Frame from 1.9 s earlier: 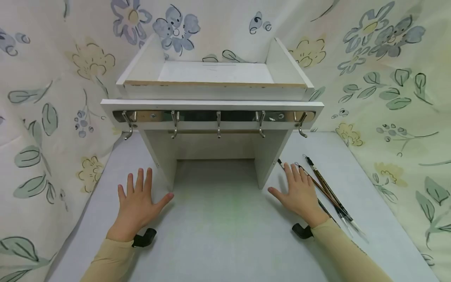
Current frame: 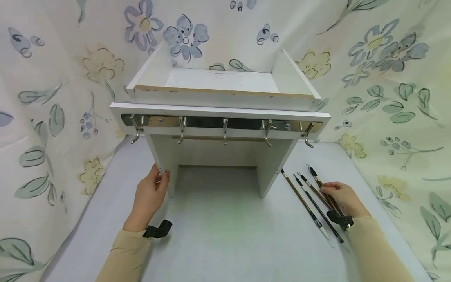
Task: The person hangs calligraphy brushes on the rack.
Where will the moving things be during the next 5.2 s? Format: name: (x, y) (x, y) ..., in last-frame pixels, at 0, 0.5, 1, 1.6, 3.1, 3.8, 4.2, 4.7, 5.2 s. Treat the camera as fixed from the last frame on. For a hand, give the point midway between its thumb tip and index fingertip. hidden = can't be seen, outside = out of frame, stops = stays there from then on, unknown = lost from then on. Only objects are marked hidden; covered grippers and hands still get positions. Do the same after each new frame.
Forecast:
dark brush with knobbed black cap: (330, 199) (343, 194) (335, 176) (317, 186) (320, 189) (318, 188) (305, 182) (289, 174) (288, 174)
right hand: (322, 189) (335, 177) (335, 164) (319, 179) (318, 181) (315, 176) (303, 176) (289, 174) (289, 173)

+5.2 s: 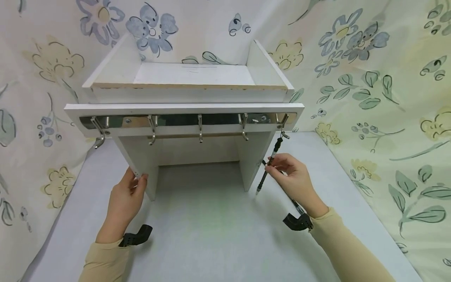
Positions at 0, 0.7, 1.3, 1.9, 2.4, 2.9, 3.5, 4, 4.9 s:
brown brush with white label: (309, 189) (309, 189) (309, 189) (309, 189) (309, 188) (311, 188) (324, 172) (319, 160) (304, 163)
right hand: (269, 166) (281, 162) (297, 169) (303, 175) (303, 178) (305, 177) (322, 161) (319, 153) (305, 163)

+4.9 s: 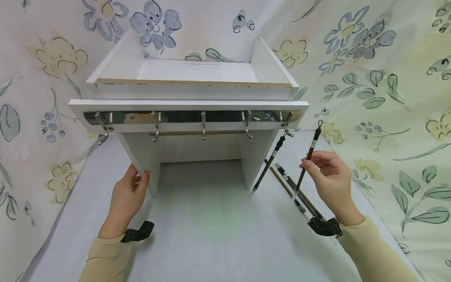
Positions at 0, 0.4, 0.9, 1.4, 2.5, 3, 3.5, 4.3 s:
brown brush with white label: (307, 162) (295, 167) (277, 171) (267, 172) (264, 171) (265, 171) (259, 171) (243, 165)
right hand: (307, 162) (296, 166) (276, 169) (264, 173) (262, 173) (262, 172) (258, 173) (239, 169)

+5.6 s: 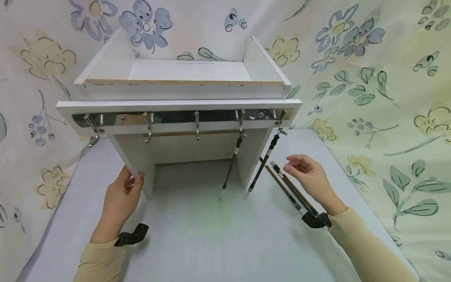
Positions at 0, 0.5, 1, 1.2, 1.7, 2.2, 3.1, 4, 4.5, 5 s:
reddish-brown brush with white label: (295, 190) (295, 190) (295, 190) (295, 190) (295, 189) (294, 188) (308, 170) (305, 161) (291, 163) (273, 170)
right hand: (286, 165) (289, 173) (291, 180) (290, 181) (290, 183) (290, 181) (305, 159) (307, 156) (291, 161) (272, 167)

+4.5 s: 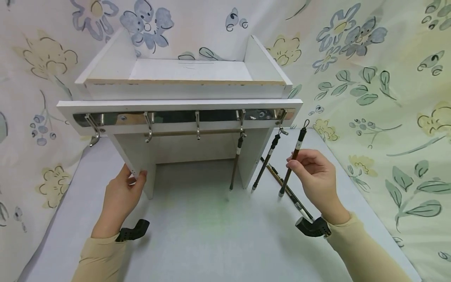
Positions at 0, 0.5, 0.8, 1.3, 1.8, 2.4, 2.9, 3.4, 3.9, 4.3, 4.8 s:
reddish-brown brush with white label: (292, 163) (273, 170) (263, 172) (246, 176) (233, 177) (220, 175) (219, 175) (210, 176) (202, 171) (200, 169) (199, 167)
right hand: (292, 161) (273, 168) (262, 170) (244, 176) (229, 177) (216, 177) (215, 177) (206, 177) (198, 172) (201, 172) (239, 176)

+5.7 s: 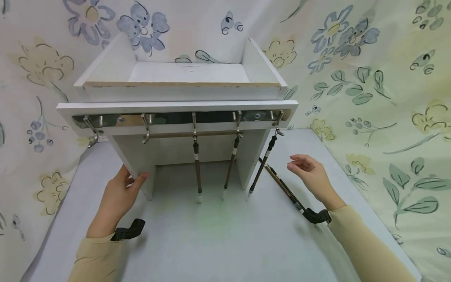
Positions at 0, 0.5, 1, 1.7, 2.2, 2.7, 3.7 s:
slim black brush: (291, 193) (291, 193) (291, 193) (293, 191) (306, 173) (301, 168) (291, 164)
right hand: (290, 163) (286, 175) (283, 182) (285, 179) (298, 161) (298, 159) (289, 162)

